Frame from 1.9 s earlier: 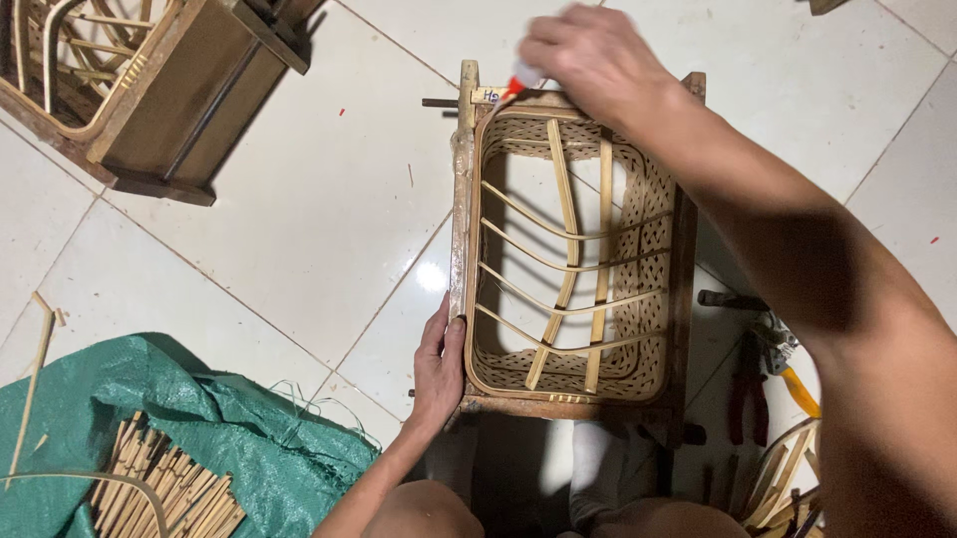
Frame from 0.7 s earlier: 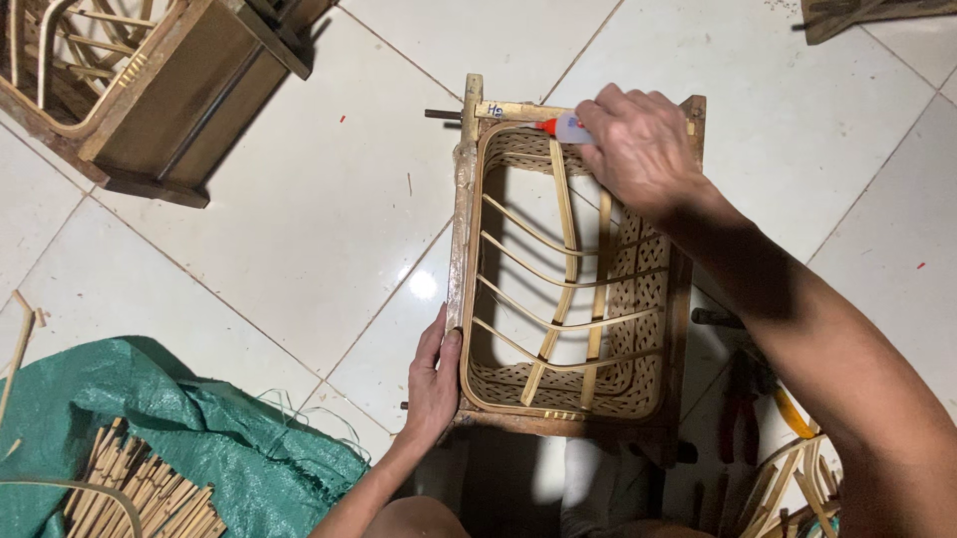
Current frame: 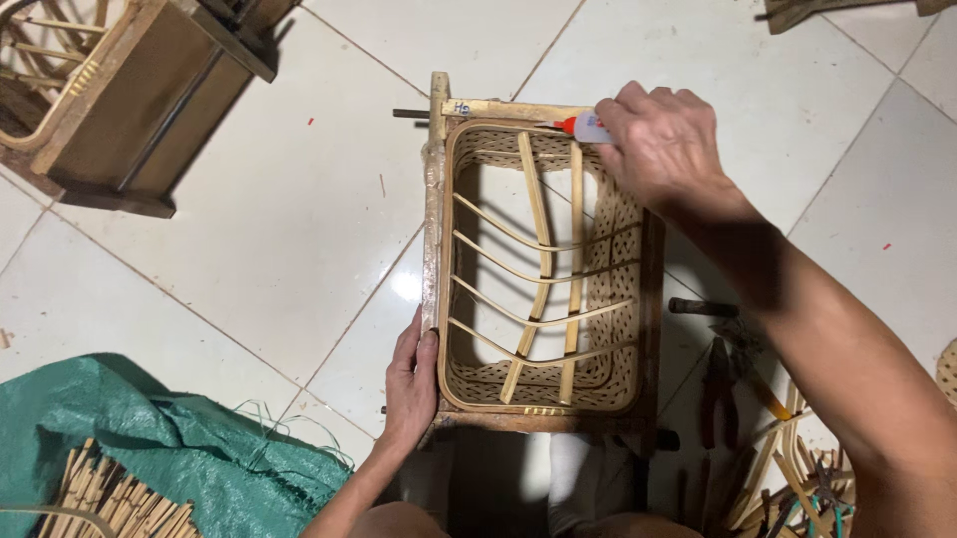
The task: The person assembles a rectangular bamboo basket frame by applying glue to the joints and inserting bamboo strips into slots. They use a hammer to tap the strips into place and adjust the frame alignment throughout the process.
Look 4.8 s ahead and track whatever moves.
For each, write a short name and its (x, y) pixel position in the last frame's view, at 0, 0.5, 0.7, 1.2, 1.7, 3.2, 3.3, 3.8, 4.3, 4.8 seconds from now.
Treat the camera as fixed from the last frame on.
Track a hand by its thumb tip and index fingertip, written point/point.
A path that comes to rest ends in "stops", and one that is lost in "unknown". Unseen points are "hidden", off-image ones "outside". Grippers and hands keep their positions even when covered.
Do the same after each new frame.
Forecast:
small glue bottle with red nozzle: (589, 129) (609, 130) (642, 130) (696, 146) (659, 263) (654, 334) (648, 331) (648, 334) (647, 405) (649, 455)
wooden mold holding a woven bamboo basket: (544, 265) (542, 265) (541, 263) (538, 264) (527, 259) (532, 255) (527, 253) (528, 253) (529, 257) (536, 264)
right hand: (607, 142)/(608, 111) (625, 145)/(632, 122) (652, 148)/(660, 110) (694, 161)/(712, 139) (669, 258)/(646, 262) (661, 330)/(642, 337) (654, 333)/(638, 343) (654, 331)/(640, 341) (654, 401)/(639, 415) (654, 452)/(637, 464)

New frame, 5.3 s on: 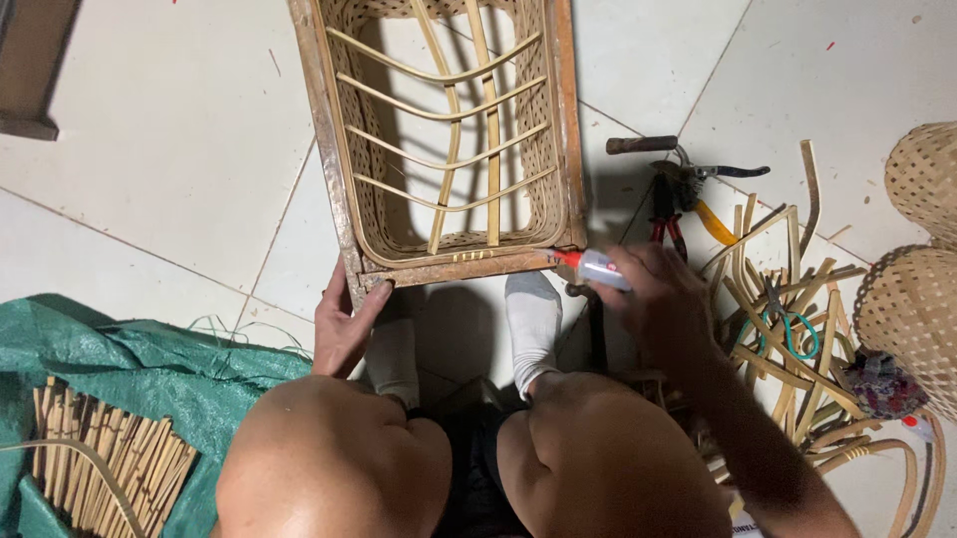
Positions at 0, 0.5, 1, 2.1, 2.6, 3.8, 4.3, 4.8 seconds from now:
small glue bottle with red nozzle: (598, 267) (587, 256) (574, 256) (510, 263) (488, 271) (444, 274) (423, 276) (414, 274)
wooden mold holding a woven bamboo basket: (443, 111) (445, 116) (443, 113) (438, 115) (431, 119) (422, 119) (426, 118) (433, 115)
right hand: (598, 287)/(613, 253) (596, 276)/(596, 238) (593, 284)/(584, 241) (535, 288)/(519, 257) (512, 294)/(497, 266) (477, 292)/(451, 265) (451, 287)/(437, 267) (445, 283)/(430, 269)

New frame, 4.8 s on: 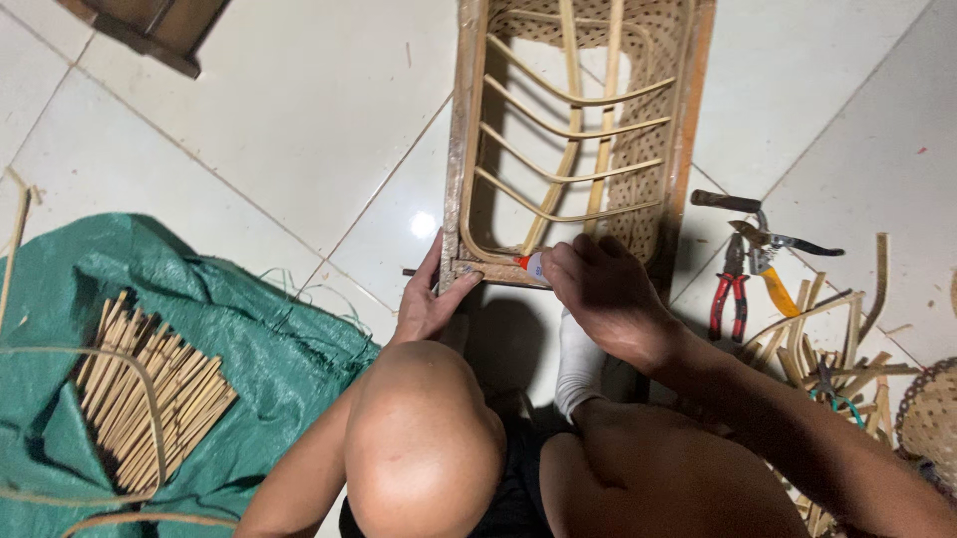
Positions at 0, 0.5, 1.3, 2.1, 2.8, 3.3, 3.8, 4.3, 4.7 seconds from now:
small glue bottle with red nozzle: (537, 266) (679, 247) (682, 215) (693, 136) (739, 16) outside outside outside (797, 103)
wooden mold holding a woven bamboo basket: (573, 126) (563, 119) (563, 125) (561, 133) (561, 132) (562, 136) (562, 136) (568, 139) (573, 147)
left hand: (473, 280)/(442, 235) (471, 278)/(452, 236) (468, 284)/(452, 244) (467, 282)/(443, 232) (465, 280)/(445, 233) (456, 289)/(439, 240) (459, 290)/(443, 242) (469, 293)/(447, 244) (386, 130)/(423, 156)
right hand: (563, 282)/(555, 265) (688, 252)/(667, 261) (690, 213)/(670, 230) (709, 125)/(679, 142) (737, 40)/outside outside outside outside (766, 102)/(792, 115)

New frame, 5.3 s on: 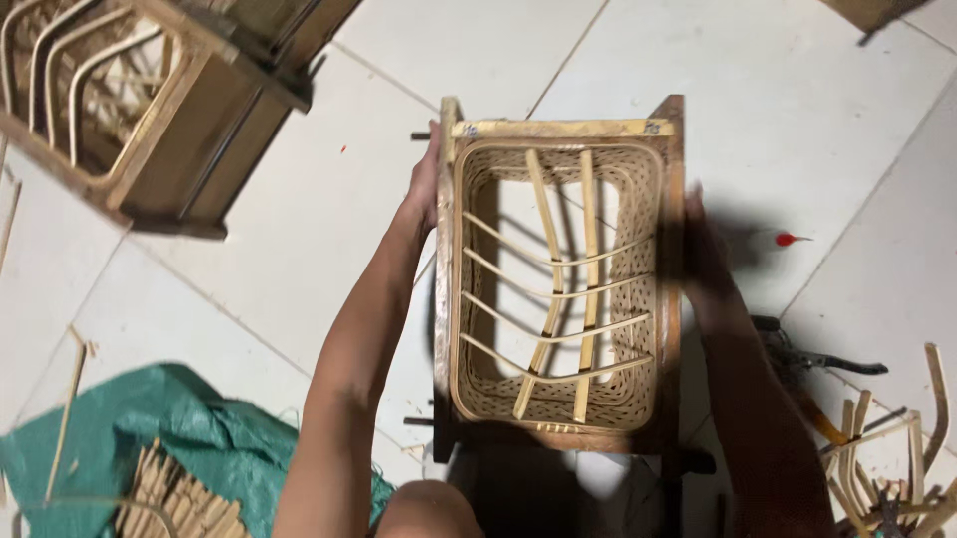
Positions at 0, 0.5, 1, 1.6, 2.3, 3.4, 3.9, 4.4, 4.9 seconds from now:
wooden mold holding a woven bamboo basket: (559, 281) (594, 255) (565, 236) (555, 285) (552, 246) (549, 287) (549, 298) (547, 288) (550, 288)
knife with long wooden handle: hidden hidden hidden hidden outside outside (756, 532) outside outside
left hand: (432, 127)/(467, 147) (321, 39)/(420, 45) (437, 341)/(441, 331) (404, 429)/(404, 433) (553, 415)/(517, 384) (595, 453)/(603, 404) (601, 457)/(613, 415) (599, 449)/(613, 414) (604, 456)/(608, 415)
right hand: (694, 218)/(680, 213) (916, 93)/(823, 45) (657, 410)/(647, 366) (631, 460)/(621, 433) outside (688, 509)/(679, 479) (690, 502)/(667, 455) (685, 510)/(668, 462) (710, 519)/(700, 501)

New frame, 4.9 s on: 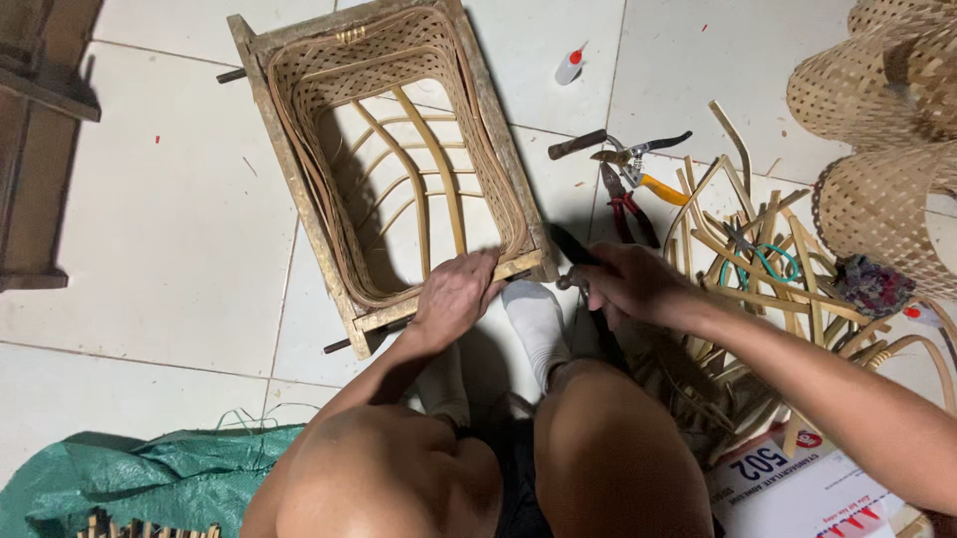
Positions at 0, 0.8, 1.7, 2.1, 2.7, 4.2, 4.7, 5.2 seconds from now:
wooden mold holding a woven bamboo basket: (395, 164) (391, 160) (411, 178) (408, 172) (395, 173) (379, 167) (393, 166) (388, 171)
knife with long wooden handle: (627, 291) (624, 277) (476, 361) (472, 341) (514, 325) (198, 207) outside (249, 14)
left hand: (505, 280)/(491, 245) (501, 281)/(487, 250) (324, 303)/(329, 276) (355, 292)/(318, 268) (351, 291)/(306, 265) (334, 299)/(306, 287) (324, 200)/(243, 195) (310, 186)/(225, 165)
right hand: (587, 266)/(580, 263) (561, 257)/(567, 261) (404, 367)/(381, 328) (400, 354)/(407, 332) (435, 340)/(408, 315) (232, 233)/(247, 228) (315, 54)/(295, 67) (276, 85)/(273, 70)

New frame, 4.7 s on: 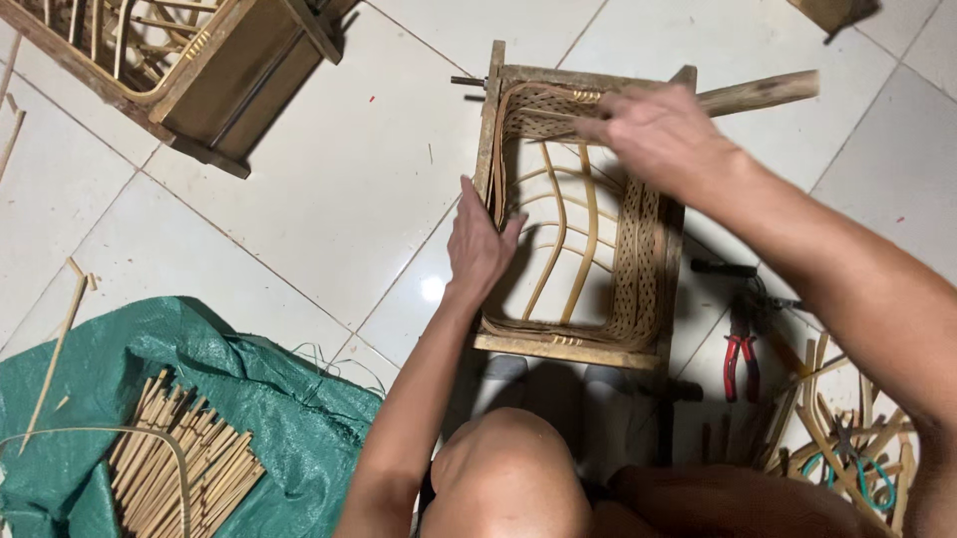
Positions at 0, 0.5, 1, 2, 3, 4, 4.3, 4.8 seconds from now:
knife with long wooden handle: (691, 105) (573, 60) (439, 65) (627, 12) (569, 18) (485, 6) outside (807, 135)
left hand: (521, 218)/(459, 179) (517, 201)/(468, 153) (513, 199)/(465, 173) (508, 187)/(464, 154) (493, 215)/(469, 160) (506, 195)/(486, 185) (501, 196)/(481, 176) (632, 134)/(619, 54)
right hand: (614, 118)/(587, 116) (553, 117)/(559, 106) (434, 99)/(433, 88) (567, 45)/(572, 53) (569, 40)/(571, 38) (501, 54)/(508, 53) outside (743, 116)/(743, 128)

